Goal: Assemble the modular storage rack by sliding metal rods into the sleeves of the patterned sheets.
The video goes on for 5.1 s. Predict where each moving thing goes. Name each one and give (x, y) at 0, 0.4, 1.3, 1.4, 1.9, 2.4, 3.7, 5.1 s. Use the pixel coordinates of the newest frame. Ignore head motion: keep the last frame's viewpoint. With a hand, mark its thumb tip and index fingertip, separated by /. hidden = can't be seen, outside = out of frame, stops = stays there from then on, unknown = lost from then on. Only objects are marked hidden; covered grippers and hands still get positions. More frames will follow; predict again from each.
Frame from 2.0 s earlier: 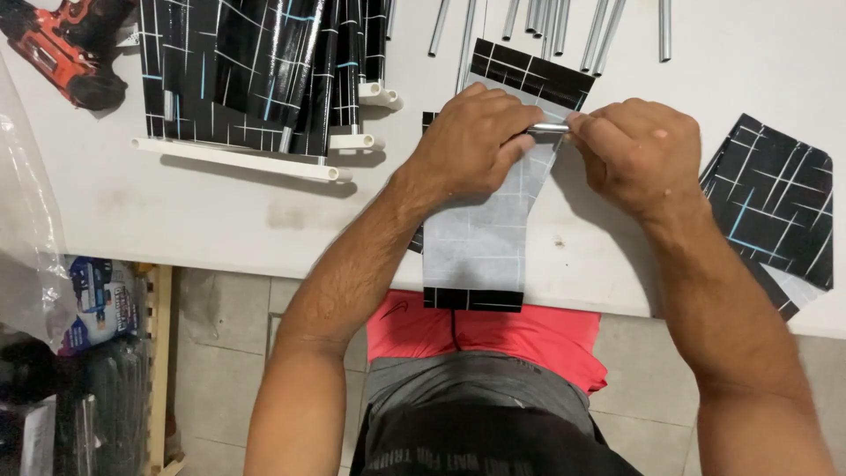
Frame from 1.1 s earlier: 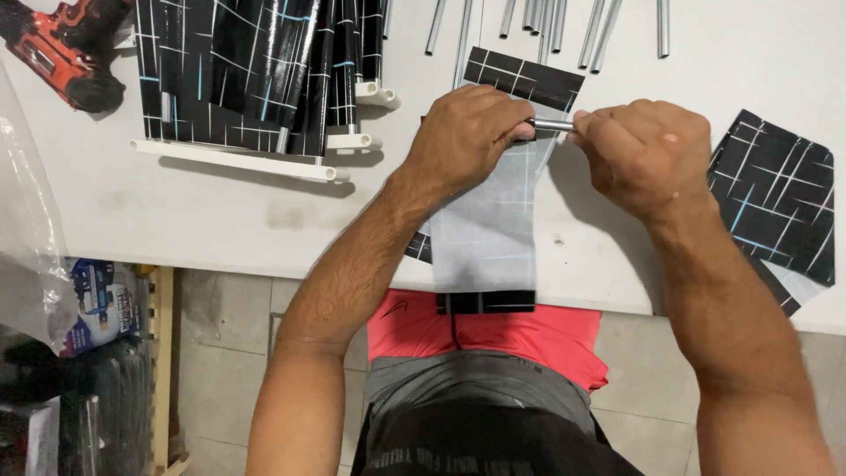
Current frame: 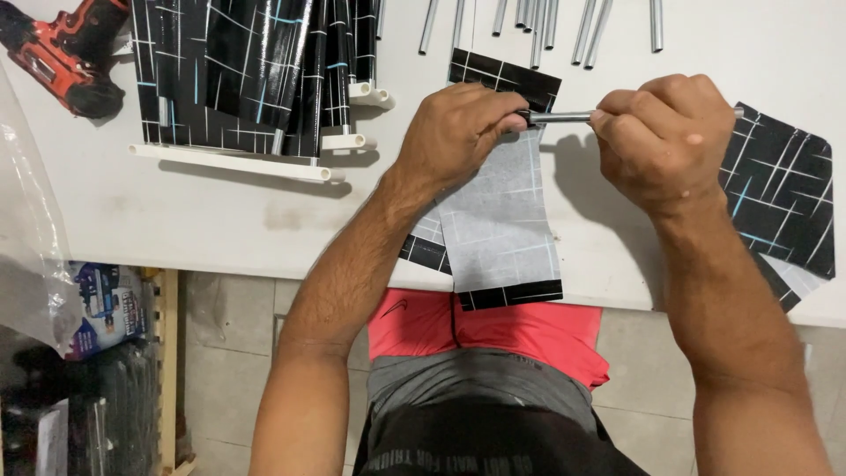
black patterned sheet with grey backing: (498, 216) (483, 216) (462, 218) (462, 218) (462, 219) (463, 218) stops
left hand: (524, 127)/(524, 115) (522, 136)/(519, 126) stops
right hand: (602, 86)/(620, 135) (597, 91)/(621, 134) (586, 100)/(588, 121) (588, 101)/(590, 119) (603, 100)/(593, 115) (589, 108)/(587, 118) (592, 102)/(591, 114) (621, 101)/(586, 117)

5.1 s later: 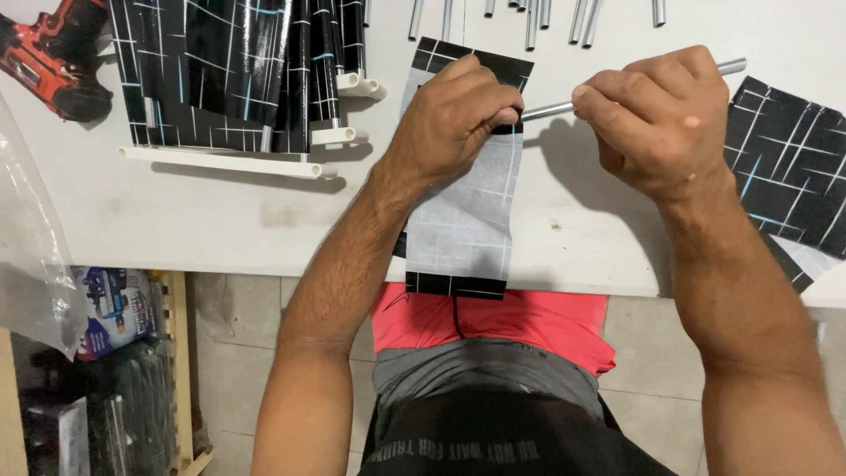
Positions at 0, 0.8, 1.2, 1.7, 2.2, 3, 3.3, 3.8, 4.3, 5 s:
black patterned sheet with grey backing: (463, 209) (498, 206) (497, 205) (495, 210) (491, 213) (491, 208) (491, 211) (487, 208) (504, 214) (482, 216)
silver metal rod: (632, 91) (619, 105) (622, 107) (623, 108) (611, 120) (620, 110) (628, 107) (616, 111) (624, 109) (605, 127)
left hand: (513, 119)/(512, 118) (524, 113)/(515, 103) (531, 115)/(510, 110) (527, 133)/(506, 118) (530, 133)/(504, 125) (517, 118)/(503, 124) (522, 121)/(500, 129) (527, 125)/(509, 118) (532, 125)/(499, 131) (539, 136)/(509, 135)
right hand: (619, 82)/(582, 101) (591, 84)/(579, 97) (582, 84)/(585, 113) (577, 90)/(571, 110) (582, 106)/(566, 122) (578, 92)/(588, 119) (576, 88)/(580, 116) (573, 98)/(576, 108) (566, 94)/(580, 118) (563, 112)/(576, 136)

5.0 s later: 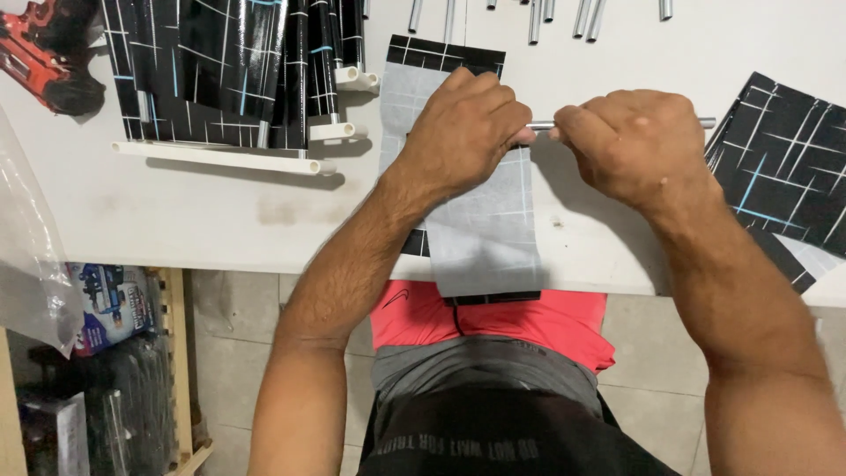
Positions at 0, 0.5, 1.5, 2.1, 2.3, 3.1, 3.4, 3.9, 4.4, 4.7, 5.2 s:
black patterned sheet with grey backing: (482, 216) (485, 208) (487, 212) (512, 227) (507, 217) (516, 200) (503, 193) (501, 192) (496, 193) (490, 181) (483, 186)
silver metal rod: (608, 124) (560, 102) (571, 103) (507, 144) (505, 130) (516, 94) (477, 91) (475, 90) (458, 88) (469, 90) (469, 90)
silver metal rod: hidden hidden hidden hidden hidden hidden hidden hidden (723, 19) outside (647, 260)
left hand: (541, 134)/(510, 133) (520, 109)/(497, 116) (513, 111)/(484, 124) (536, 144)/(548, 152) (556, 137)/(538, 126) (529, 99)/(522, 100) (499, 93)/(493, 102) (523, 116)/(531, 107) (490, 92)/(525, 80) (558, 234)/(552, 207) (475, 272)/(499, 266)
right hand: (566, 109)/(578, 134) (582, 111)/(610, 69) (587, 96)/(607, 92) (551, 142)/(547, 72) (559, 112)/(563, 121) (554, 100)/(555, 84) (769, 55)/(798, 31) (662, 81)/(674, 60) (766, 53)/(759, 4) outside (650, 293)/(641, 270)

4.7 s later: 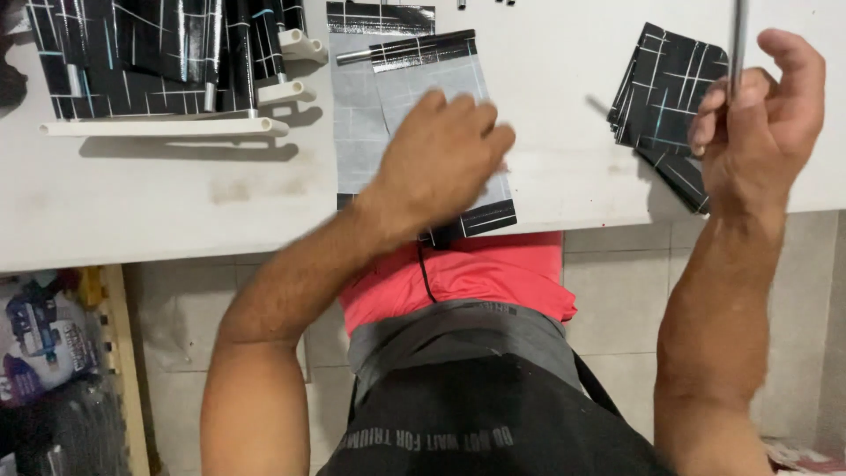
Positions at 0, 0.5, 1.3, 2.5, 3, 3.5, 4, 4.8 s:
silver metal rod: (404, 48) (404, 48) (425, 54) (420, 57) (417, 57) (417, 57) (418, 56) (431, 59)
silver metal rod: (738, 59) (583, 183) (499, 221) (505, 235) (503, 235) (502, 236) (506, 238) (523, 225)
left hand: (503, 169)/(495, 143) (433, 215)/(454, 206) (432, 205)/(439, 179) (442, 209)/(449, 200) (441, 212)/(448, 201) (442, 208)/(449, 200) (443, 210)/(450, 202) (461, 228)/(453, 202)
right hand: (746, 71)/(762, 43) (590, 211)/(580, 194) (485, 216)/(468, 200) (488, 237)/(478, 223) (489, 238)/(478, 223) (486, 240)/(476, 224) (491, 239)/(481, 224) (512, 228)/(495, 223)

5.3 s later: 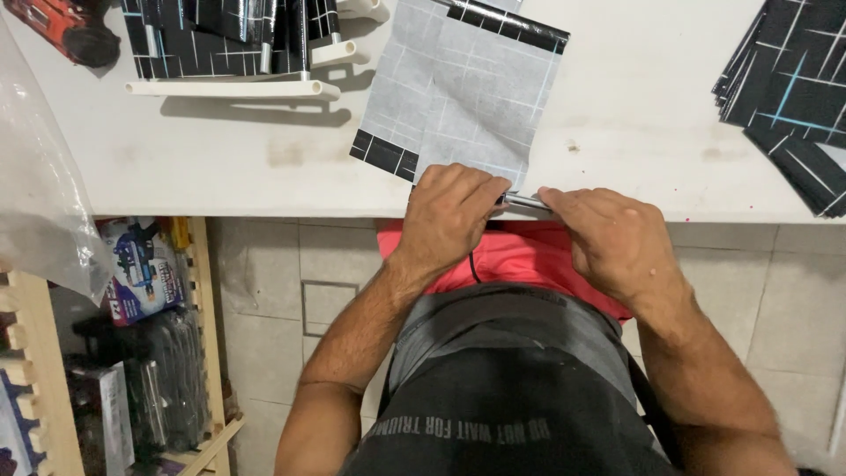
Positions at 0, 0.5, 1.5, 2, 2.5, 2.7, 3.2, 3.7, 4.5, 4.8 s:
silver metal rod: (497, 16) (497, 19) (497, 21) (498, 22) (498, 22) (503, 23) (509, 25) (511, 26) (520, 25) (525, 24)
silver metal rod: (579, 216) (560, 232) (558, 235) (558, 236) (558, 238) (560, 236) (567, 227) (566, 228) (593, 188) (604, 172)
left hand: (508, 208)/(506, 186) (509, 201)/(506, 182) (504, 199)/(506, 181) (504, 200)/(505, 182) (503, 206)/(506, 185) (507, 211)/(506, 186) (502, 203)/(507, 185) (499, 201)/(501, 189) (506, 194)/(503, 182) (497, 188)/(504, 181)
right hand: (570, 212)/(547, 205) (545, 228)/(538, 210) (543, 230)/(533, 212) (541, 229)/(533, 211) (538, 230)/(530, 211) (539, 228)/(528, 211) (548, 223)/(534, 211) (545, 221)/(531, 211) (581, 195)/(549, 181) (589, 169)/(554, 174)

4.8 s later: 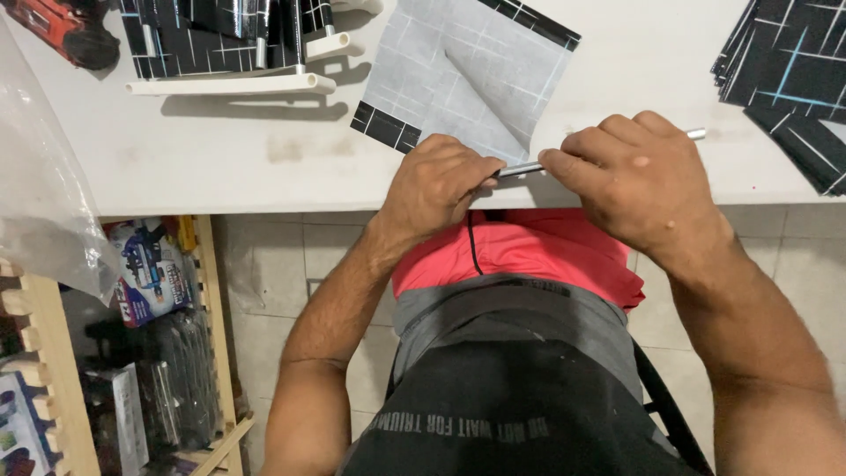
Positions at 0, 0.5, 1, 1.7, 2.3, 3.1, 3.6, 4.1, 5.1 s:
black patterned sheet with grey backing: (488, 93) (495, 98) (491, 97) (485, 100) (489, 103) (492, 103) (495, 108) (497, 118) (486, 120)
silver metal rod: (517, 5) (523, 10) (520, 11) (510, 11) (515, 12) (515, 12) (515, 19) (517, 37) (510, 39)
silver metal rod: (601, 153) (595, 152) (566, 211) (567, 220) (595, 188) (603, 180) (605, 174) (611, 176) (505, 192)
left hand: (494, 174)/(501, 166) (497, 176)/(494, 174) (500, 179)/(501, 166) (502, 177)/(505, 170) (509, 172)/(510, 170) (517, 181)/(509, 176) (520, 172)/(507, 173) (533, 182)/(514, 175) (532, 193)/(513, 186)
right hand: (586, 151)/(550, 157) (579, 155)/(554, 154) (540, 200)/(527, 193) (539, 205)/(531, 204) (594, 189)/(552, 173) (569, 173)/(556, 172) (598, 170)/(563, 168) (576, 167)/(563, 169) (553, 199)/(551, 201)

